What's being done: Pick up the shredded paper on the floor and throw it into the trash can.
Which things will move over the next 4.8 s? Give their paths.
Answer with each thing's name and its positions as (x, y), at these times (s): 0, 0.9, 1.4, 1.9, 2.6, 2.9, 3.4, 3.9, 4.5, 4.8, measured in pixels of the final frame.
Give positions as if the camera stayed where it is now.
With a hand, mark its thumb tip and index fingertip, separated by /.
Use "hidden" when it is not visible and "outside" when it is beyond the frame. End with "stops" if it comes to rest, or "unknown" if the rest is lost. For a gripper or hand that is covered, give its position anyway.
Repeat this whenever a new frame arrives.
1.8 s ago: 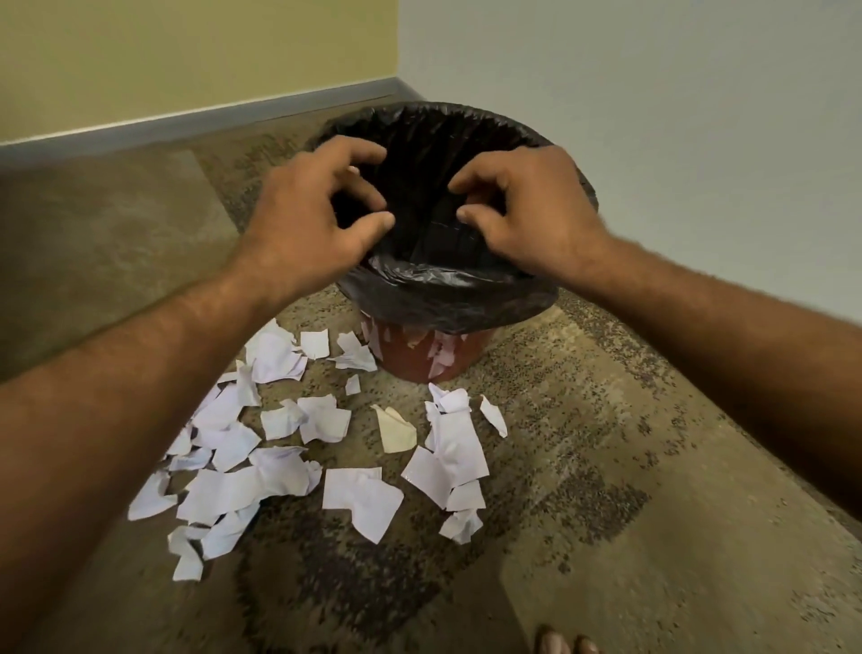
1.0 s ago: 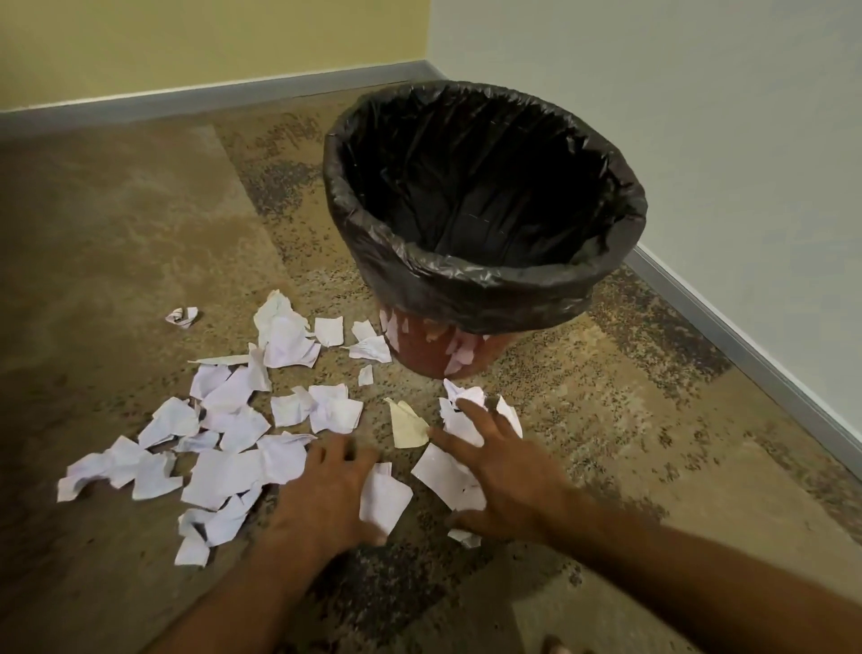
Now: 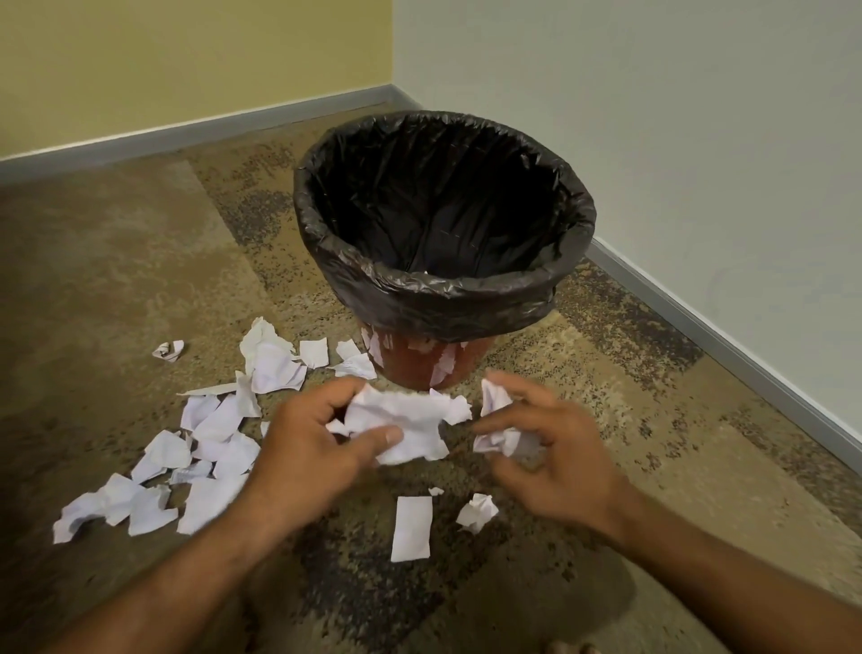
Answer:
bunch of white paper scraps: (399, 422) (418, 258) hidden hidden hidden hidden hidden hidden hidden hidden
yellowish and white paper scraps: (398, 439) (398, 439) (398, 439) (422, 437) (432, 431) (433, 446) (386, 229) hidden hidden hidden
small white paper scraps: (454, 407) (454, 407) (454, 407) (439, 403) (478, 397) (525, 369) (497, 183) hidden hidden hidden
bunch of large white paper scraps: (210, 499) (210, 499) (210, 499) (210, 499) (210, 499) (210, 499) (210, 499) (210, 499) (210, 499) (236, 496)
left hand: (398, 436)/(389, 419) (403, 219)/(392, 154) (371, 484)/(412, 431) (394, 474)/(438, 437) (403, 450)/(412, 433) (425, 460)/(432, 444) (421, 208)/(408, 207) (434, 237)/(419, 212) (248, 429)/(200, 439) (260, 504)/(208, 477)
right hand: (494, 449)/(473, 426) (491, 233)/(471, 212) (504, 463)/(448, 398) (475, 428)/(426, 408) (488, 418)/(476, 415) (531, 382)/(522, 371) (507, 206)/(494, 187) (474, 252)/(437, 258) (400, 535)/(435, 453) (388, 551)/(405, 486)

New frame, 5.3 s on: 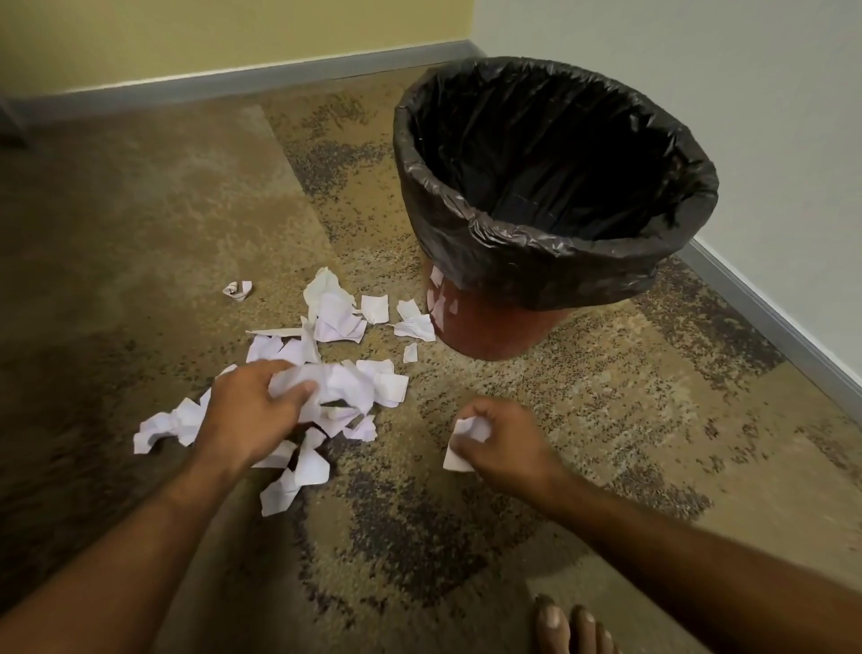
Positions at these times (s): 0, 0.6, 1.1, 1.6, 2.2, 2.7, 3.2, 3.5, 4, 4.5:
bunch of large white paper scraps: (321, 387) outside hidden hidden hidden hidden hidden hidden hidden hidden
rectangular white paper scrap: (466, 442) (621, 113) hidden hidden hidden hidden hidden hidden hidden hidden
bunch of white paper scraps: (294, 479) (294, 479) (294, 479) (294, 479) (294, 479) (290, 431) (235, 179) (429, 24) (520, 133) hidden
bunch of white paper scraps: (382, 384) (382, 384) (382, 384) (382, 384) (341, 404) (355, 412) (369, 315) (537, 139) hidden hidden
left hand: (309, 373)/(298, 367) outside/(424, 4) (538, 175)/(515, 121) (304, 318)/(277, 317) (345, 463)/(306, 414) (293, 446)/(291, 440) (284, 200)/(255, 175) (459, 73)/outside (522, 170)/(525, 82) (282, 193)/(270, 128)
right hand: (456, 434)/(452, 424) (583, 107)/(592, 88) (556, 163)/(542, 161) (352, 339)/(337, 305) (356, 433)/(324, 383) (369, 398)/(357, 394) (410, 297)/(399, 284) (566, 119)/(552, 103) (546, 209)/(517, 168) (331, 129)/(319, 102)

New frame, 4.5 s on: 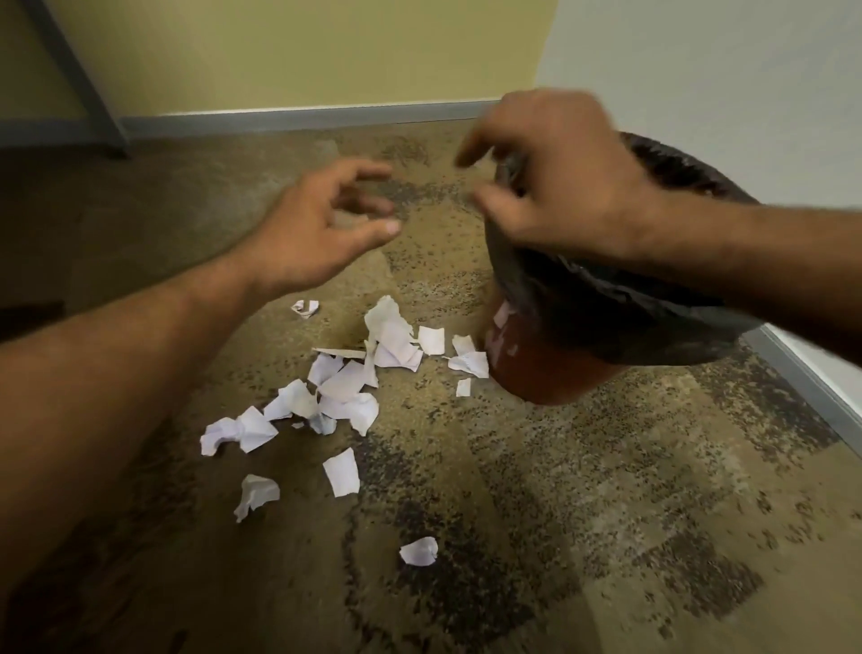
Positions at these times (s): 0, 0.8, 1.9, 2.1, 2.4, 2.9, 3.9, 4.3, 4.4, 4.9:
bunch of white paper scraps: (238, 432) (255, 460) (276, 259) (379, 165) (600, 135) hidden hidden hidden hidden hidden
bunch of white paper scraps: (321, 405) (284, 399) (345, 347) (440, 255) (667, 182) hidden hidden hidden hidden hidden
bunch of white paper scraps: (342, 376) (342, 376) (342, 376) (342, 376) (342, 376) (342, 376) (342, 376) (354, 396) stops
small crumpled white paper scrap: (419, 552) (419, 552) (419, 552) (419, 552) (419, 552) (419, 552) (407, 506) (396, 451) (393, 437) (382, 385)
left hand: (401, 232)/(396, 174) (280, 512)/(264, 424) (312, 274)/(283, 266) (423, 195)/(384, 188) (622, 171)/(576, 167) (626, 211)/(603, 119) (366, 457)/(331, 357) (376, 442)/(348, 378) (371, 439)/(347, 385) (348, 402)/(340, 398)
right hand: (470, 185)/(458, 160) (316, 456)/(258, 404) (342, 379)/(332, 364) (440, 283)/(434, 259) (655, 206)/(656, 185) (663, 236)/(636, 204) (410, 495)/(386, 471) (370, 429)/(349, 349) (363, 433)/(350, 364) (386, 402)/(377, 381)

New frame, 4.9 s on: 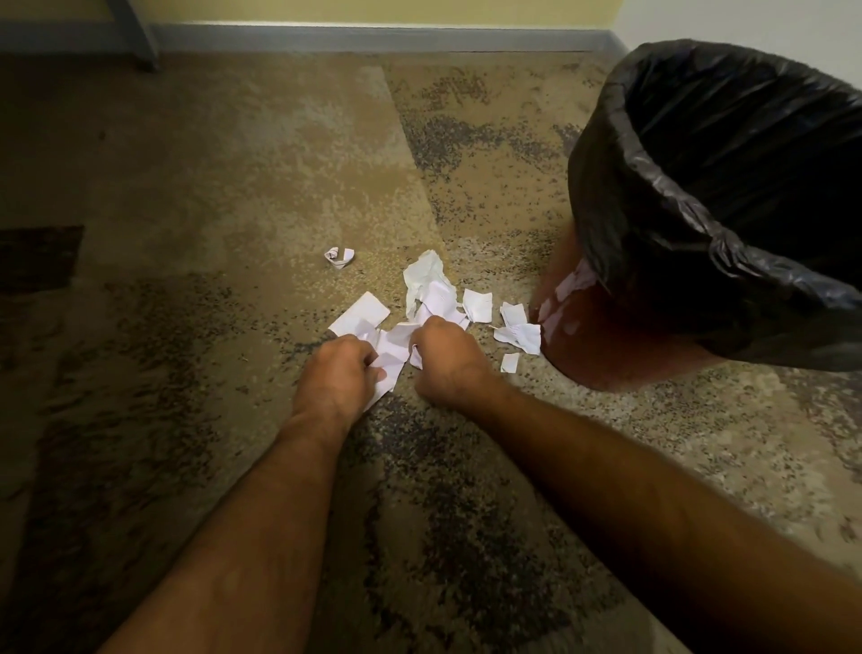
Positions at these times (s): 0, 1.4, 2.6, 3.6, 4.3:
bunch of white paper scraps: (387, 359) (770, 161) hidden hidden hidden
small crumpled white paper scrap: (419, 351) (796, 203) hidden hidden hidden
flat white paper scrap: (360, 316) (360, 316) (360, 316) (390, 296) (452, 220)
small white paper scraps: (517, 330) (517, 330) hidden (488, 343) (487, 329)
left hand: (380, 367)/(372, 361) (761, 159)/(754, 150) (367, 325)/(341, 232) (362, 356)/(370, 297) (424, 262)/(431, 249)
right hand: (423, 371)/(414, 346) (822, 258)/(810, 227) (497, 341)/(480, 269) (494, 348)/(484, 341) (492, 328)/(479, 326)

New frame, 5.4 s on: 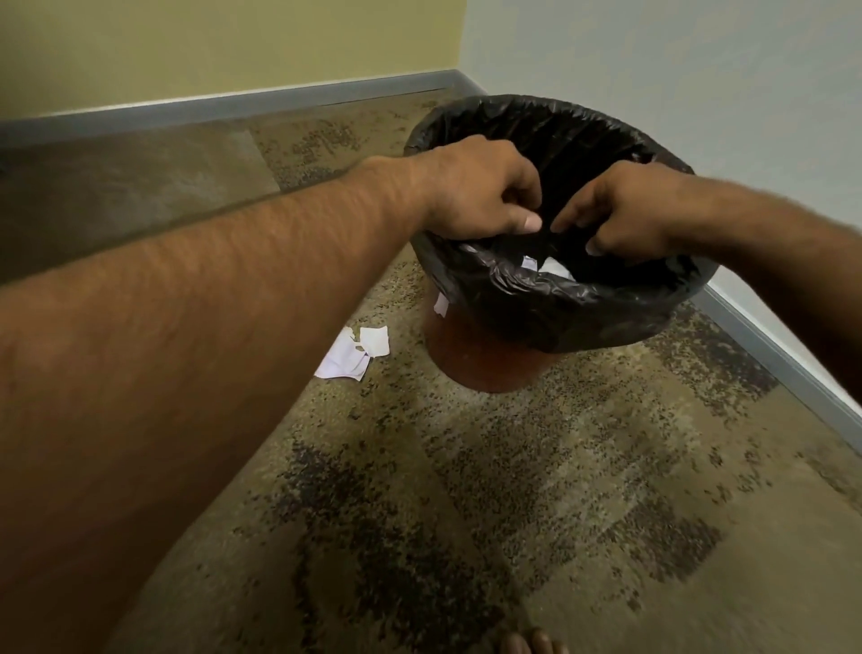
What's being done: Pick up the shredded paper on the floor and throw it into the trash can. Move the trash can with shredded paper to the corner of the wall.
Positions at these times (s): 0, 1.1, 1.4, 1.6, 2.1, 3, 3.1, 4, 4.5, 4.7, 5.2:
red trash can with black liner: (550, 243) (550, 243) (550, 243) (550, 243) (550, 243) (550, 243) (550, 243) (546, 256) (524, 277) (542, 249) (587, 72)
white and lilac paper scraps: (343, 356) (343, 356) (343, 356) (317, 324) (284, 302) (523, 151) (515, 191) hidden hidden hidden hidden
left hand: (541, 215)/(543, 190) (267, 417)/(220, 385) (266, 420)/(221, 388) (267, 421)/(221, 388) (266, 420)/(221, 388) (269, 419)/(221, 387) (270, 419)/(221, 388) (413, 106)/(415, 168) (392, 75)/(389, 130) outside outside
right hand: (594, 246)/(550, 224) (285, 351)/(320, 300) (280, 358)/(315, 312) (305, 345)/(318, 324) (294, 316)/(290, 307) (534, 178)/(523, 176) (521, 222)/(517, 209) (678, 176)/(680, 205) (770, 141)/(745, 125) outside outside

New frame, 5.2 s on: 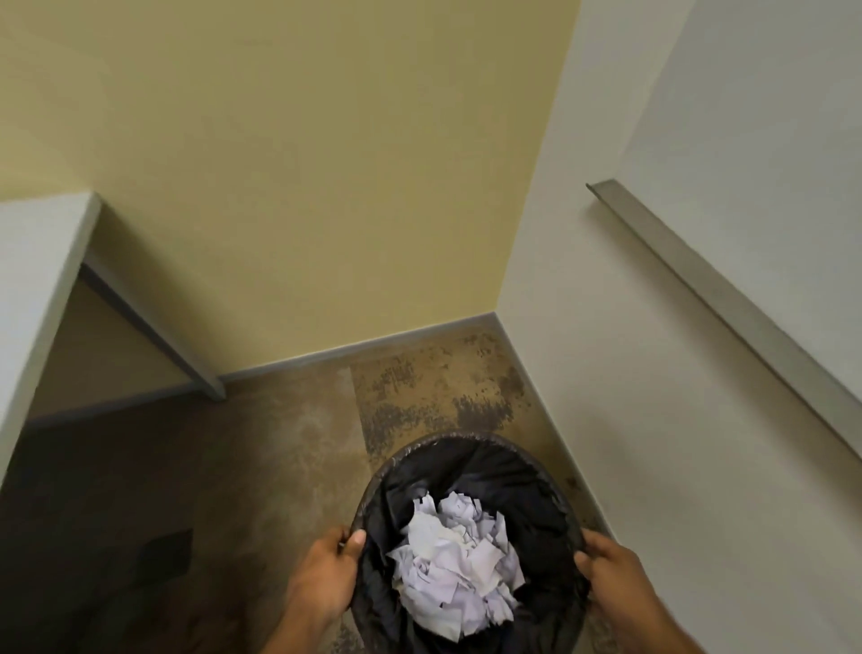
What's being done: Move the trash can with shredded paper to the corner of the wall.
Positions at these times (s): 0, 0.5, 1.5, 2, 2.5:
red trash can with black liner: (469, 553) (463, 462) (476, 365) (478, 359) (479, 352)
left hand: (359, 525)/(356, 547) (368, 411)/(367, 428) (433, 296)/(433, 308) (439, 308)/(436, 315) (441, 301)/(436, 310)
right hand: (574, 568)/(554, 541) (547, 449)/(532, 428) (526, 325)/(529, 325) (514, 317)/(521, 320) (513, 312)/(522, 314)

